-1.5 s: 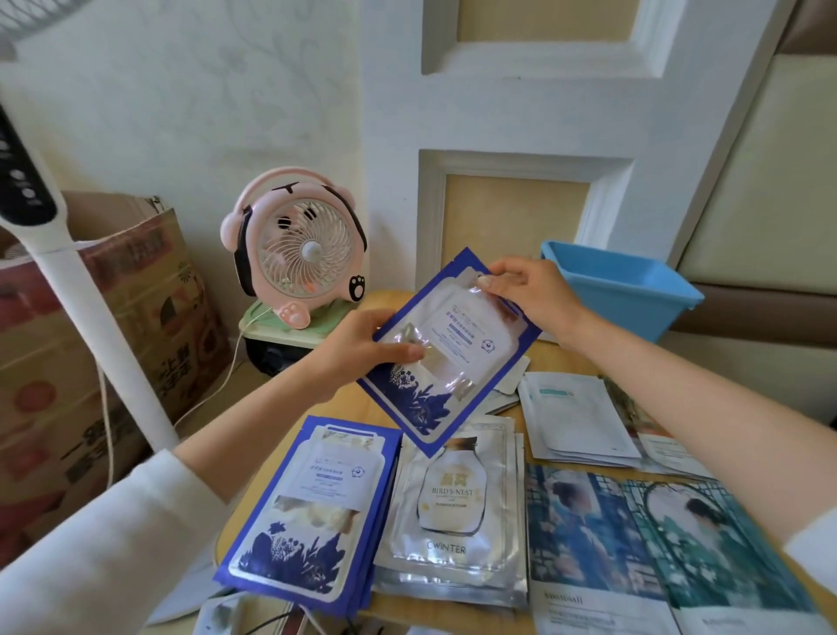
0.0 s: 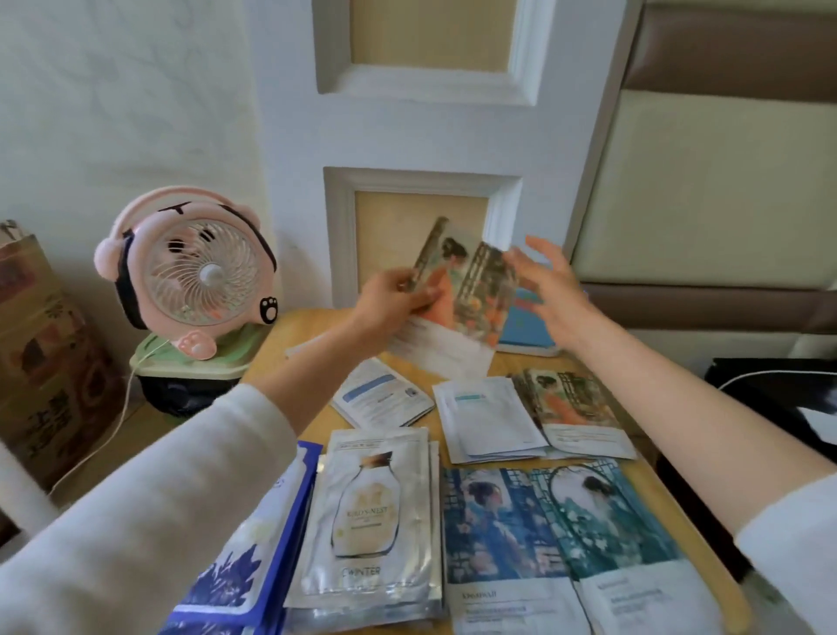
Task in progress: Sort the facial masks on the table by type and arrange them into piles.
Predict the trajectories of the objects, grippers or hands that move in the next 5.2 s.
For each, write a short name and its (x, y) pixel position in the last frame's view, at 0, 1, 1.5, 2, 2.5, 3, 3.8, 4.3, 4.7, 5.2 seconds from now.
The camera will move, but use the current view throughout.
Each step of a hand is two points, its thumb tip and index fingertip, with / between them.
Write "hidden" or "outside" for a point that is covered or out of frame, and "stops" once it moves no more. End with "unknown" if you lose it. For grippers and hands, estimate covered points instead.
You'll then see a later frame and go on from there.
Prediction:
orange illustrated mask packet: (454, 301) (574, 410) stops
blue illustrated mask packet: hidden (393, 327) (482, 349) (533, 500) (520, 552) (523, 552) hidden hidden hidden hidden
blue illustrated mask packet: (382, 397) (382, 397) (382, 397) (382, 397) (377, 370) (485, 362) (517, 538) (513, 530) stops
green illustrated mask packet: hidden (371, 356) (371, 356) (371, 356) (371, 356) (371, 356) (371, 356) (423, 303) (546, 352) (657, 504)
left hand: (442, 294)/(439, 293) (352, 285)/(356, 300) (439, 287)/(432, 304) (403, 395)/(378, 384) (365, 372)/(365, 366) (461, 324)/(461, 321) (355, 378)/(314, 358) (374, 303)/(384, 306) (459, 320)/(471, 324) (522, 374)/(518, 374)
right hand: (504, 249)/(505, 245) (587, 398)/(591, 372) (513, 320)/(493, 332) (536, 472)/(527, 463) (525, 486)/(565, 495) (485, 353)/(479, 341) (519, 502)/(529, 445) (510, 391)/(516, 363) (606, 337)/(572, 331) (663, 504)/(654, 496)

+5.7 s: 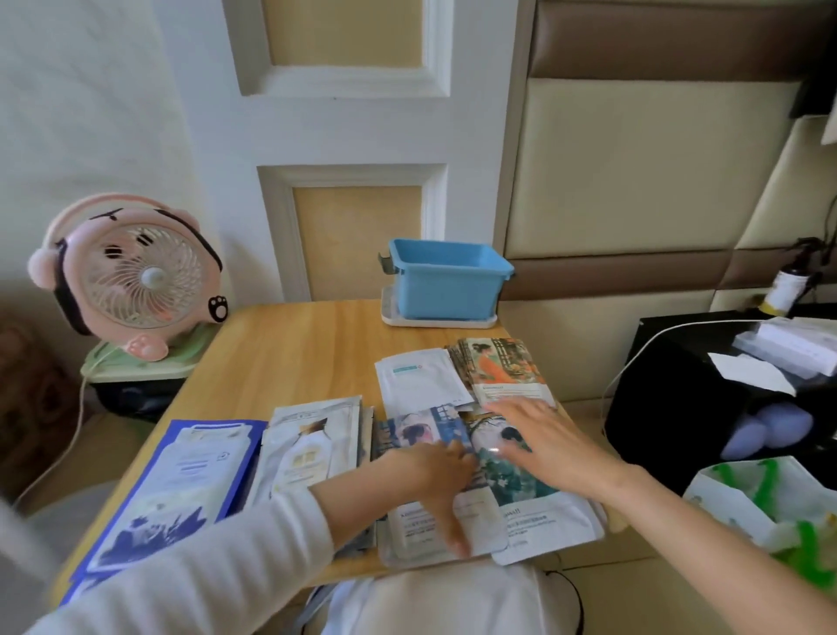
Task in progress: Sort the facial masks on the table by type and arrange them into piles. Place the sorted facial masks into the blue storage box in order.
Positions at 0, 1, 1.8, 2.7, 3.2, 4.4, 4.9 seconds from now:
blue storage box: (446, 279) (446, 279) (446, 279) (318, 268) (336, 314) (313, 325) (316, 327)
white box lid: (438, 319) (438, 319) (438, 319) (329, 363) (318, 378) (323, 378) (325, 377)
stack of silver mask packets: (311, 458) (313, 477) (305, 453) stops
left hand: (461, 547)/(470, 455) (325, 480)/(316, 462) (338, 462)/(331, 431) (281, 336)/(273, 356) (283, 343)/(252, 343) (262, 376)/(246, 375) (262, 381)/(249, 381)
right hand: (492, 448)/(485, 403) (477, 451)/(464, 417) (425, 299)/(422, 253) (293, 310)/(284, 303) (308, 377)/(298, 372) (386, 331)/(392, 323) (386, 336)/(387, 331)

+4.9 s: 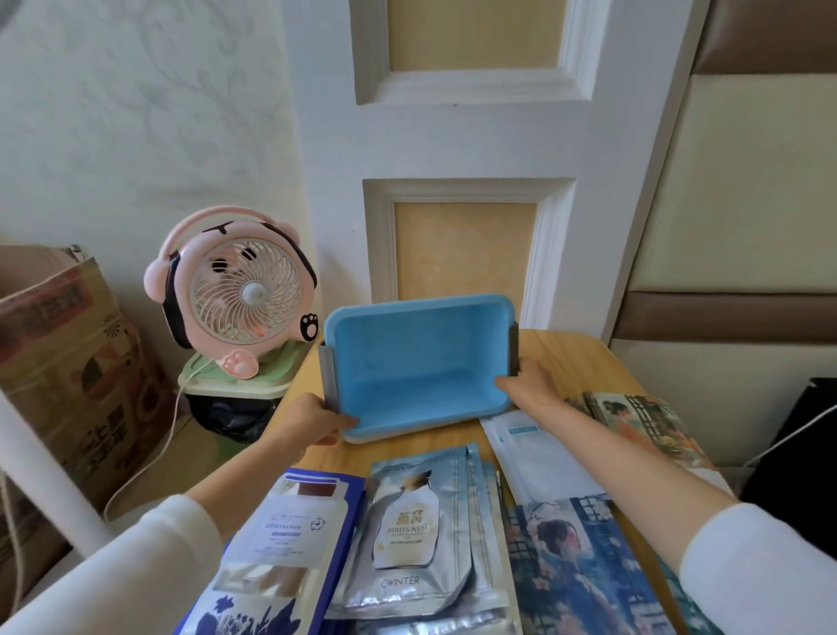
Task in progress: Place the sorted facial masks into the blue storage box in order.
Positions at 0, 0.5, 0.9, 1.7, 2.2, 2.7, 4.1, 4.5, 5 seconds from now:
purple-bordered mask packet: (277, 553) (277, 553) (277, 553) (277, 553) (277, 553) (288, 568) hidden hidden hidden
blue storage box: (418, 364) (392, 374) (389, 375) (396, 368) (394, 369) (395, 362) stops
white box lid: (425, 424) (393, 439) (396, 443) hidden hidden hidden hidden hidden hidden
stack of purple-bordered mask packets: (281, 554) (281, 554) (281, 554) (281, 554) (281, 554) (286, 584) (398, 423) (404, 428) (400, 415)
left hand: (356, 423)/(341, 418) (326, 435)/(316, 425) (321, 444)/(305, 428) (331, 430)/(313, 424) (289, 471)/(238, 464) (291, 552)/(264, 542) (370, 444)/(346, 418) (365, 452)/(349, 426) (334, 438)/(335, 413)
right hand: (497, 381)/(496, 373) (467, 387)/(473, 382) (472, 393)/(476, 391) (471, 399)/(478, 393) (480, 384)/(487, 343) (346, 596)/(359, 512) (436, 421)/(439, 405) (446, 431)/(460, 423) (464, 406)/(460, 392)

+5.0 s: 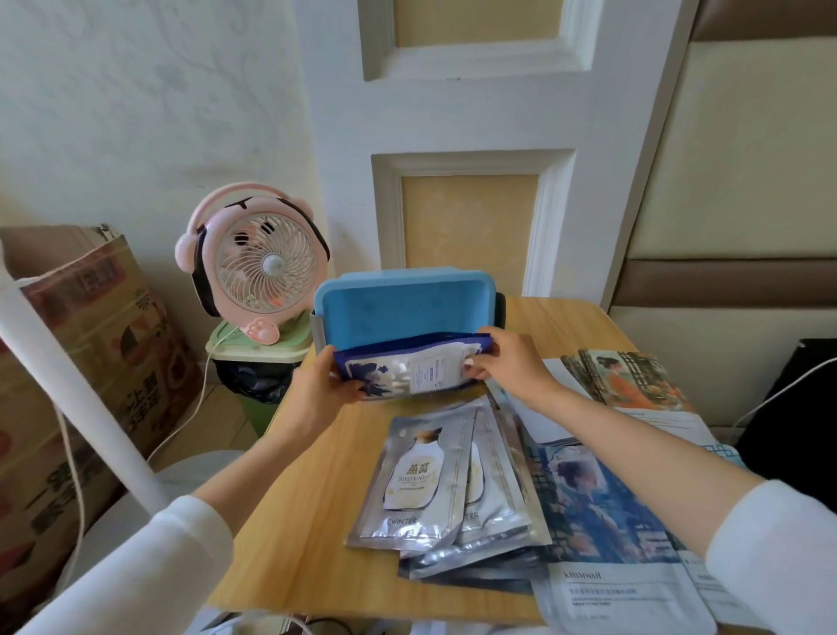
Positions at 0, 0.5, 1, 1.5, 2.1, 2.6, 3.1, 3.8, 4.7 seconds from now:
stack of silver mask packets: (447, 487) (447, 487) (447, 487) (447, 487) (458, 491) (458, 484) (458, 484) (437, 481) (431, 456)
left hand: (354, 387)/(354, 365) (352, 373)/(355, 367) (381, 410)/(367, 365) (382, 389)/(366, 354) (506, 606)/(459, 455) (430, 497)/(425, 445) (462, 573)/(430, 444) (375, 489)/(404, 503) (400, 473)/(365, 414)
right hand: (469, 358)/(465, 346) (474, 358)/(468, 357) (450, 392)/(470, 370) (449, 369)/(460, 346) (479, 415)/(497, 419) (494, 403)/(514, 402) (485, 393)/(484, 420) (466, 435)/(464, 437) (413, 433)/(422, 362)

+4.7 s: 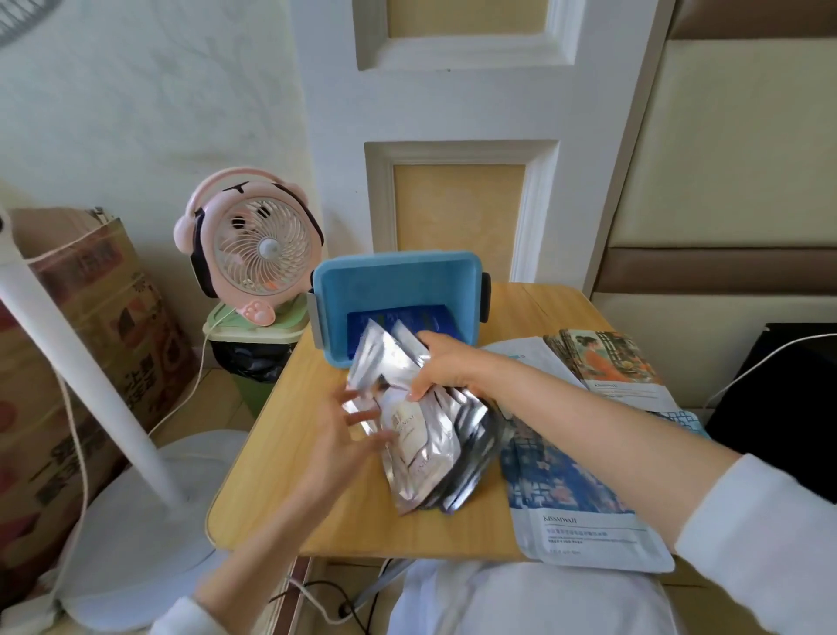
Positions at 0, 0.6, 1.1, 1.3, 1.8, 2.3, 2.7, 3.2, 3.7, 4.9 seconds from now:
stack of silver mask packets: (421, 419) (388, 416) (388, 395) (393, 371) (404, 381) (415, 380) (418, 383) (418, 389) (414, 292) (410, 309)
left hand: (393, 435)/(360, 383) (360, 420)/(361, 400) (359, 397)/(355, 388) (367, 391)/(362, 365) (389, 402)/(375, 366) (392, 409)/(377, 362) (394, 414)/(382, 374) (366, 401)/(361, 388) (373, 315)/(356, 299) (412, 361)/(408, 337)
right hand: (405, 399)/(413, 337) (393, 394)/(377, 354) (426, 412)/(432, 352) (432, 385)/(448, 329) (435, 405)/(442, 355) (445, 403)/(450, 355) (447, 400)/(452, 355) (472, 384)/(466, 360) (462, 306)/(454, 286) (489, 350)/(476, 314)

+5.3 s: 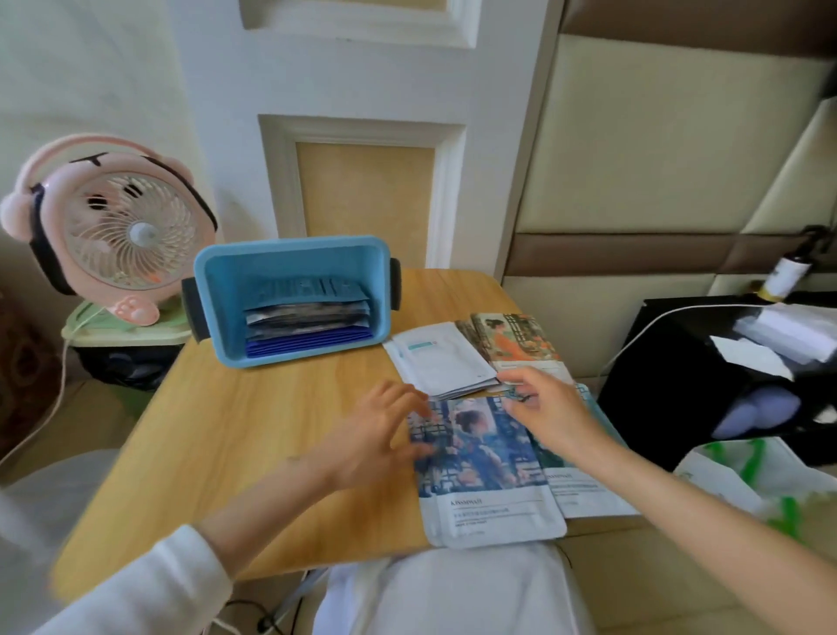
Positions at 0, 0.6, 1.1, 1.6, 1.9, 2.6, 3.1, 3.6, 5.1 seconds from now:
blue illustrated mask packet: (484, 469) (458, 464) (371, 405) (374, 406) hidden hidden hidden hidden hidden
green illustrated mask packet: (582, 471) (582, 471) (582, 471) (582, 471) (582, 471) (582, 471) (582, 471) (621, 453) hidden
stack of blue illustrated mask packets: (484, 469) (459, 467) (371, 406) (373, 406) (326, 292) (307, 280) (312, 286) (312, 286) hidden
stack of green illustrated mask packets: (582, 471) (582, 471) (582, 471) (582, 471) (582, 471) (582, 471) (582, 471) (611, 452) (344, 284)
left hand: (439, 454)/(432, 413) (444, 488)/(417, 409) (336, 412)/(340, 399) (322, 410)/(326, 384) (250, 305)/(241, 300) (277, 293)/(259, 293) (465, 457)/(477, 426) (606, 538)/(584, 457) (276, 304)/(272, 287)
right hand: (503, 402)/(494, 378) (451, 442)/(449, 425) (433, 409)/(426, 386) (433, 399)/(433, 381) (392, 296)/(394, 291) (374, 286)/(363, 294) (558, 412)/(563, 392) (609, 464)/(628, 453) (408, 285)/(404, 277)

